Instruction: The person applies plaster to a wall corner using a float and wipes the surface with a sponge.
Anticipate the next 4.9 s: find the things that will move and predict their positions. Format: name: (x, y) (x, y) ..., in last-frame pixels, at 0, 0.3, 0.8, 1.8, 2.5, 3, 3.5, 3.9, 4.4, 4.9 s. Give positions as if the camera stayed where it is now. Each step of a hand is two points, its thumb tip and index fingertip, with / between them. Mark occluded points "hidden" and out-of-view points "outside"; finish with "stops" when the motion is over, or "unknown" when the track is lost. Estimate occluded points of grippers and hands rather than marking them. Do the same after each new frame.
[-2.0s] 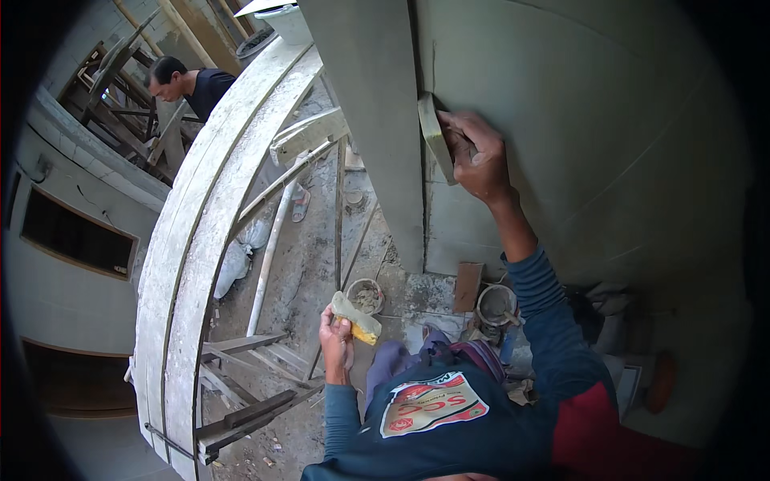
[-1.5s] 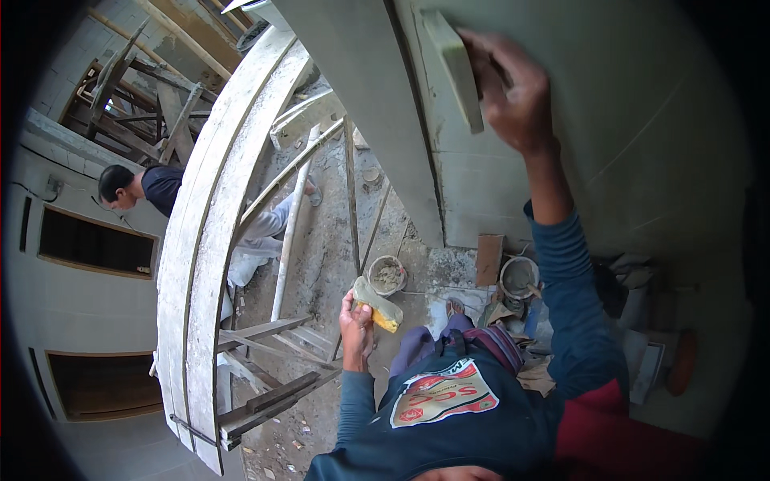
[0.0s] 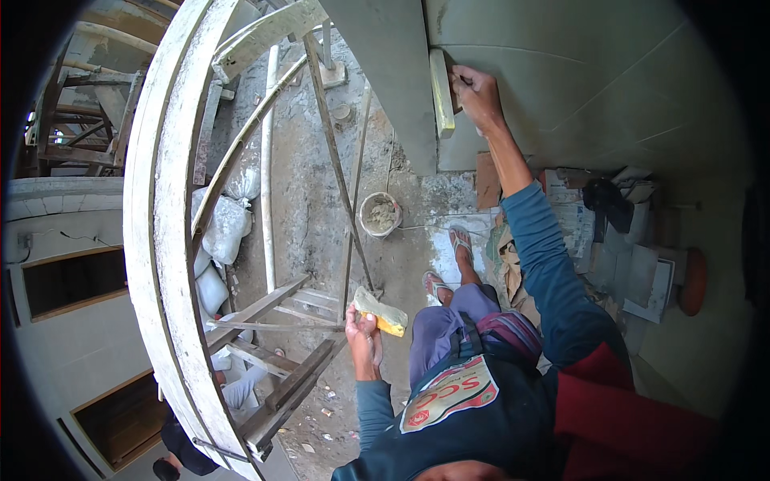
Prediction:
hand float with wooden handle: (443, 93) (474, 83) (442, 135) (458, 6) (449, 134) (449, 154) (450, 171) (449, 177) (441, 168) (444, 175)
yellow plaster-covered sponge: (380, 313) (383, 304) (386, 303) (389, 304) (399, 312) (405, 312) (394, 328) (391, 326) (401, 313) (415, 268)
left hand: (373, 312)/(357, 296) (375, 302)/(360, 285) (379, 302)/(362, 287) (381, 302)/(365, 286) (393, 310)/(379, 298) (397, 310)/(383, 300) (389, 326)/(377, 316) (386, 325)/(376, 315) (395, 309)/(387, 299) (411, 262)/(404, 254)
right hand: (450, 75)/(449, 65) (481, 58)/(467, 49) (445, 117)/(439, 113) outside (450, 116)/(449, 112) (450, 138)/(446, 135) (453, 160)/(451, 155) (454, 165)/(451, 160) (447, 154)/(443, 149) (447, 163)/(445, 159)

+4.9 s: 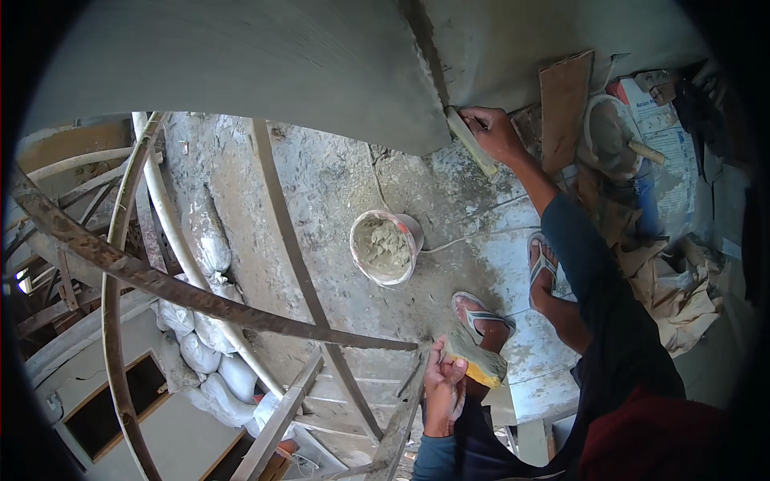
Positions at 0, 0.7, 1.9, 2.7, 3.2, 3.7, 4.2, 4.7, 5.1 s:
hand float with wooden handle: (472, 142) (517, 69) hidden (469, 98) (484, 138) (455, 146) (416, 132) (428, 138) (400, 181)
yellow plaster-covered sponge: (474, 360) (433, 268) (434, 268) (426, 294) (423, 290) (410, 291) (402, 297) (399, 294) (395, 294)
left hand: (464, 355)/(448, 331) (426, 272)/(399, 246) (425, 271)/(400, 245) (424, 302)/(392, 271) (420, 297)/(389, 271) (408, 301)/(374, 278) (396, 303)/(364, 281) stops
right hand: (469, 117)/(460, 111) (529, 32)/(500, 13) unknown

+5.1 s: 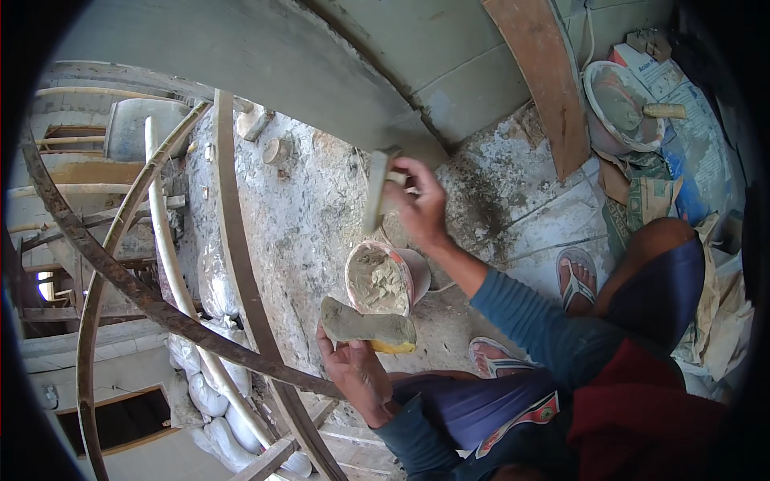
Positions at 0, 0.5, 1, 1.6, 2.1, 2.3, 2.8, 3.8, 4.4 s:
hand float with wooden handle: (378, 190) (435, 119) (460, 135) (424, 84) (434, 68) (424, 59) (379, 75) outside (269, 62)
yellow plaster-covered sponge: (367, 327) (377, 334) (384, 327) (383, 325) (391, 328) (390, 327) (388, 333) (387, 329) (385, 327)
left hand: (357, 333)/(328, 309) (367, 343)/(330, 316) (372, 334)/(334, 311) (371, 334)/(340, 309) (382, 333)/(351, 305) stops
right hand: (387, 180)/(395, 160) (447, 116)/(436, 99) (466, 137)/(458, 122) (436, 82)/(417, 63) (444, 61)/(443, 31) (428, 54)/(432, 23) (378, 79)/(386, 50) outside (282, 64)/(277, 26)

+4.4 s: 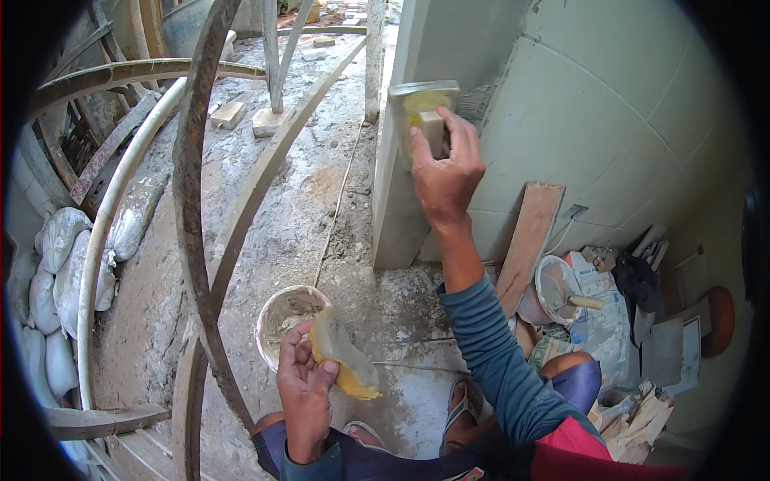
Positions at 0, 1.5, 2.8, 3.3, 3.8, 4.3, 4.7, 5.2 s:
hand float with wooden handle: (423, 118) (503, 146) (458, 98) (468, 181) (471, 171) (400, 172) (484, 112) (403, 228)
left hand: (335, 355)/(312, 320) (336, 351)/(312, 315) (339, 351)/(314, 318) (346, 355)/(322, 321) (344, 355)/(313, 321) (346, 355)/(316, 320) (343, 355)/(319, 321) (353, 359)/(326, 324)
right hand: (427, 127)/(451, 108) (513, 143)/(522, 126) (482, 118)/(483, 92) (462, 201)/(476, 181) (475, 173)/(484, 152) (401, 189)/(416, 169) (501, 132)/(511, 109) (421, 233)/(414, 216)

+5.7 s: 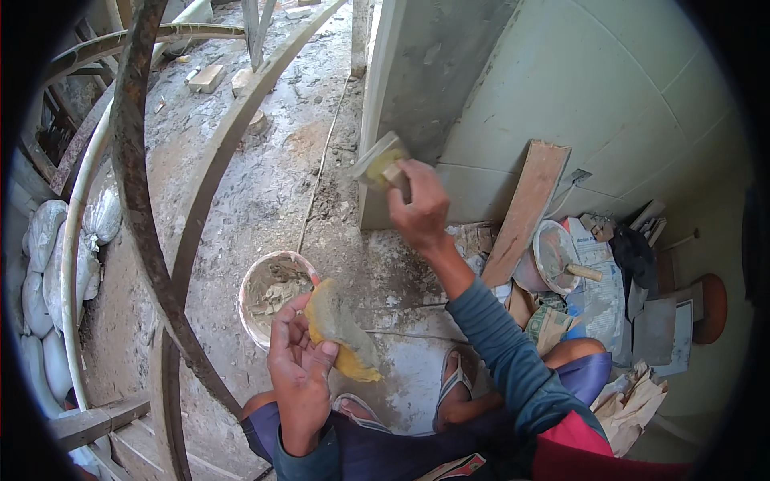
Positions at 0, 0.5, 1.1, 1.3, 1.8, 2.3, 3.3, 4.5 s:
hand float with wooden handle: (380, 164) (399, 202) (484, 111) (478, 73) (412, 191) (399, 223) (580, 17) outside
yellow plaster-covered sponge: (342, 329) (339, 324) (319, 309) (324, 308) (334, 314) (329, 310) (327, 297) (334, 295)
left hand: (335, 335)/(308, 294) (338, 327)/(301, 285) (313, 309)/(287, 275) (322, 305)/(290, 271) (331, 310)/(298, 275) (327, 305)/(294, 269) (317, 291)/(298, 261) (328, 295)/(308, 260)
right hand: (398, 179)/(402, 157) (401, 205)/(395, 196) (496, 118)/(501, 93) (492, 77)/(498, 52) (420, 198)/(419, 179) (404, 226)/(410, 214) (598, 31)/(595, 10) outside

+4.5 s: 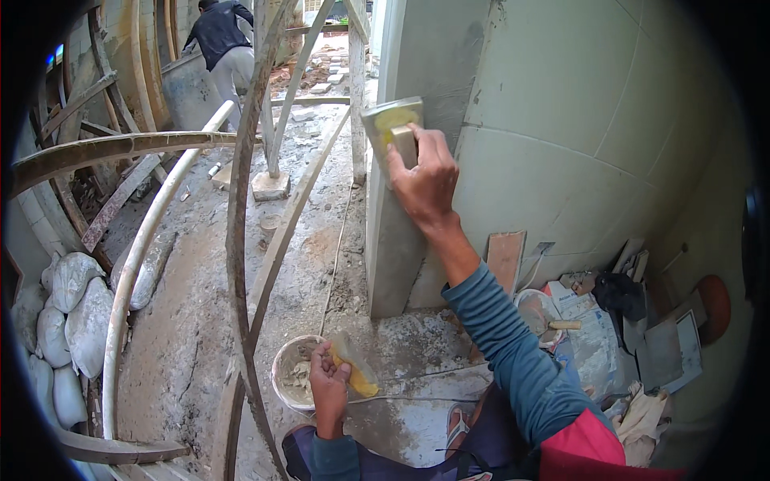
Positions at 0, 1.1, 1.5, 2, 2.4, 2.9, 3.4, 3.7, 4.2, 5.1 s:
hand float with wooden handle: (395, 135) (442, 42) (407, 235) (508, 9) (489, 48) (507, 19) (408, 164) outside (400, 278) (431, 162)
yellow plaster-covered sponge: (351, 364) (352, 365) (356, 366) (351, 363) (350, 359) (354, 359) (356, 363) (353, 364) (360, 366) (366, 371)
left hand: (348, 364)/(332, 341) (347, 365)/(332, 341) (350, 366)/(334, 342) (344, 360)/(329, 338) (344, 356)/(329, 335) (347, 357)/(332, 336) (348, 359)/(333, 338) (348, 362)/(334, 339) (356, 369)/(340, 341) (362, 376)/(349, 345)
right hand: (403, 142)/(421, 122) (466, 56)/(464, 35) (420, 245)/(412, 231) (525, 5)/outside (494, 40)/(488, 24) (518, 14)/outside (424, 176)/(420, 154) outside (411, 281)/(405, 275) (456, 177)/(449, 154)

